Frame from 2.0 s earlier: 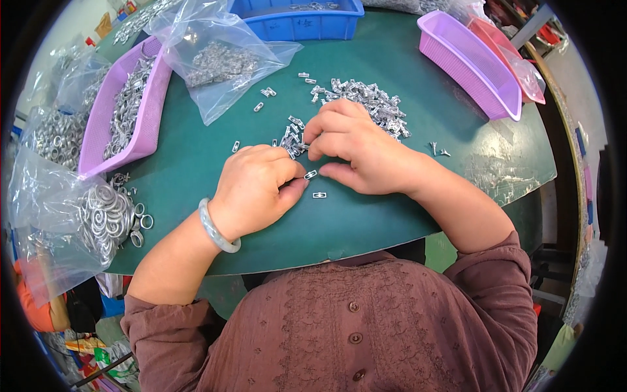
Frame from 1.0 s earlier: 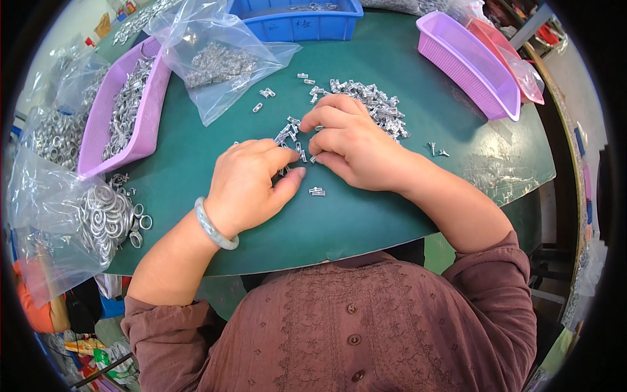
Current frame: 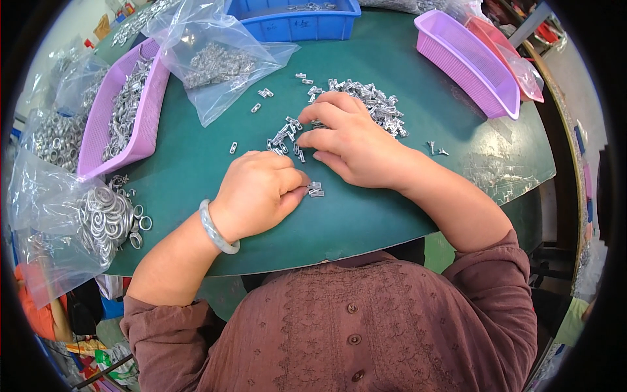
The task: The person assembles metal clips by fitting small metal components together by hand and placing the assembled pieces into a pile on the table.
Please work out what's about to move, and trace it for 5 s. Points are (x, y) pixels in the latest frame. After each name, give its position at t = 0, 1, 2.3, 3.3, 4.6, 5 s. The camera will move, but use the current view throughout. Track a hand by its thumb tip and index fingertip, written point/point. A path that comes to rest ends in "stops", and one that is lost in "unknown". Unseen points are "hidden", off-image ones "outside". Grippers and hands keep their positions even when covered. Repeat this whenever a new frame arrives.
small silver metal clip: (301, 155) (308, 168) (314, 186) (314, 186) hidden hidden
small silver metal clip: hidden hidden (306, 161) (309, 166) (315, 186) (315, 186)
left hand: (298, 187)/(300, 181) (297, 175)/(296, 170) (296, 173)/(294, 164) (296, 175)/(296, 169) (295, 169)/(294, 166) (297, 174)/(295, 171)
right hand: (319, 156)/(313, 149) (320, 163)/(317, 151) (317, 159)/(316, 155) (321, 161)/(318, 153) (318, 159)/(313, 154) (317, 165)/(318, 164)

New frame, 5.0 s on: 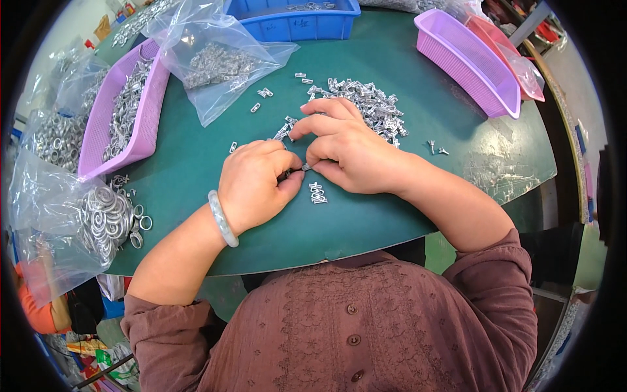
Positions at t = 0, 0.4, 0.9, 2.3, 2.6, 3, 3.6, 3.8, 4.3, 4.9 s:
small silver metal clip: (306, 168) (309, 169) (320, 189) (320, 189) (320, 189) (320, 189) (320, 189) hidden hidden hidden
small silver metal clip: hidden hidden (307, 142) (309, 169) (310, 182) (310, 182) (310, 182) hidden hidden hidden
small silver metal clip: hidden hidden hidden (322, 155) (312, 157) (309, 161) (311, 170) (318, 185) stops
left hand: (295, 174)/(293, 171) (296, 175)/(296, 172) (299, 187)/(301, 182) (298, 177)/(297, 170) (303, 180)/(296, 171) (300, 172)/(295, 170) (300, 177)/(300, 174) (300, 189)/(305, 181) (297, 172)/(297, 167) (302, 173)/(297, 164)
right hand: (315, 165)/(316, 164) (330, 142)/(323, 137) (330, 150)/(322, 142) (330, 151)/(324, 146) (323, 156)/(326, 154) (319, 161)/(317, 155) (329, 149)/(322, 135) (330, 155)/(320, 142) (325, 158)/(320, 152) (321, 157)/(323, 153)

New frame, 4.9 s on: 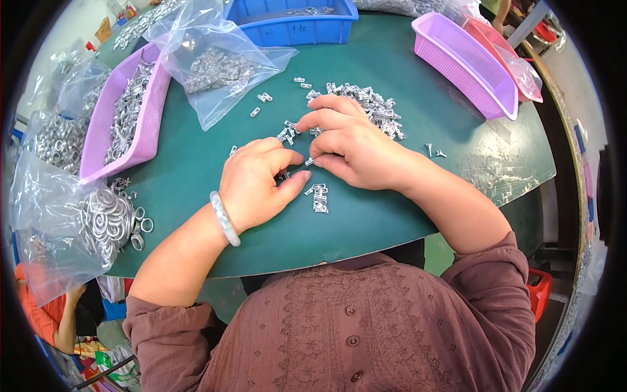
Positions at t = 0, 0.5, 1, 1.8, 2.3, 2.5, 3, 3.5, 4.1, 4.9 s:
small silver metal clip: (309, 162) (307, 167) (315, 178) (315, 178) hidden hidden hidden hidden hidden hidden
small silver metal clip: hidden hidden (312, 164) (312, 168) (323, 184) stops
small silver metal clip: hidden hidden hidden hidden (335, 150) (316, 163) (308, 159) (309, 158) (315, 176) (315, 181)
small silver metal clip: hidden hidden hidden hidden hidden hidden hidden hidden (322, 157) (306, 156)
left hand: (301, 176)/(296, 168) (299, 174)/(296, 170) (303, 178)/(300, 170) (304, 177)/(300, 170) (303, 187)/(311, 175) (302, 178)/(300, 166) (300, 167)/(297, 165) (300, 167)/(296, 167) (302, 179)/(302, 171) (301, 166)/(297, 162)
right hand: (320, 161)/(322, 157) (337, 151)/(335, 141) (320, 164)/(319, 159) (343, 152)/(337, 139) (338, 152)/(335, 143) (322, 163)/(322, 156) (318, 161)/(317, 152) (317, 159)/(317, 153) (332, 153)/(327, 148) (317, 157)/(314, 151)

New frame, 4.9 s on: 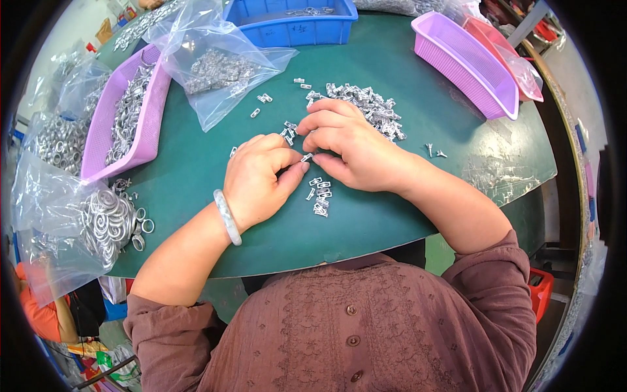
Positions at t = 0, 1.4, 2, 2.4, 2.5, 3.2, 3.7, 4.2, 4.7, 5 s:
small silver metal clip: (307, 157) (317, 182) (317, 182) (317, 182) (317, 182) hidden hidden hidden hidden hidden
small silver metal clip: hidden (312, 172) (308, 165) (308, 160) (308, 159) (319, 184) hidden hidden hidden hidden
left hand: (301, 167)/(297, 162) (300, 201)/(303, 188) (299, 176)/(297, 167) (299, 166)/(296, 164) (297, 165)/(295, 165) (265, 153)/(272, 149) (287, 176)/(292, 162) (289, 168)/(277, 162) (296, 171)/(290, 164) (294, 173)/(291, 166)
right hand: (318, 158)/(314, 152) (319, 167)/(313, 164) (316, 165)/(313, 159) (316, 158)/(312, 156) (318, 154)/(313, 154) (321, 175)/(316, 168) (311, 161)/(311, 159) (315, 162)/(317, 155) (313, 164)/(316, 159) (318, 161)/(317, 154)

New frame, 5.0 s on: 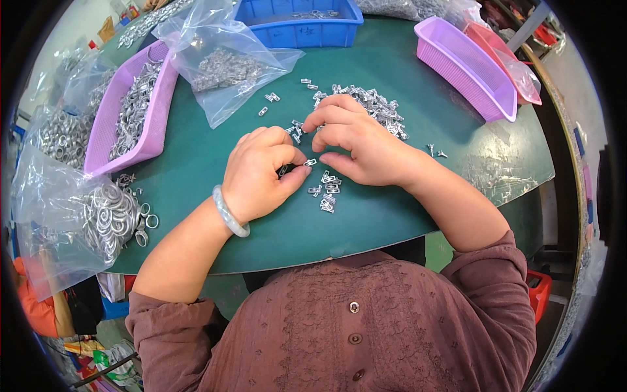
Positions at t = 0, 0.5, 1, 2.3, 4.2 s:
small silver metal clip: (311, 162) (307, 180) stops
left hand: (299, 170)/(297, 164) (261, 161)/(275, 154) (292, 163)/(290, 158) (256, 150)/(262, 144) (294, 166)/(287, 164)
right hand: (324, 159)/(323, 152) (305, 166)/(298, 160) (309, 156)/(305, 153) (292, 169)/(291, 167) unknown

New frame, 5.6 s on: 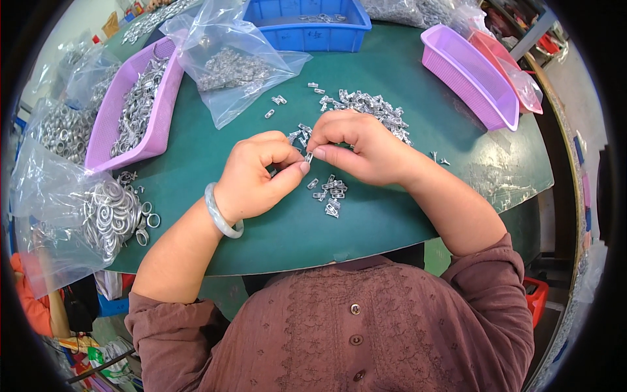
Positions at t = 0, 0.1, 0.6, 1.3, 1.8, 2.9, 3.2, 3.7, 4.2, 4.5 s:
small silver metal clip: hidden hidden hidden hidden hidden hidden (286, 164) (309, 170) (311, 166) (312, 165)
left hand: (300, 170)/(295, 169) (303, 169)/(298, 169) (305, 169)/(301, 171) (304, 168)/(301, 172) (306, 168)/(300, 172) (266, 175)/(261, 166) (270, 174)/(267, 166) (299, 176)/(296, 170) stops
right hand: (317, 154)/(317, 152) (317, 153)/(316, 152) (316, 151)/(319, 151) (315, 151)/(320, 152) (316, 152)/(317, 152) (300, 155)/(305, 150) (296, 168)/(302, 165) (319, 172)/(323, 170) (324, 163)/(321, 161) (325, 162)/(322, 161)

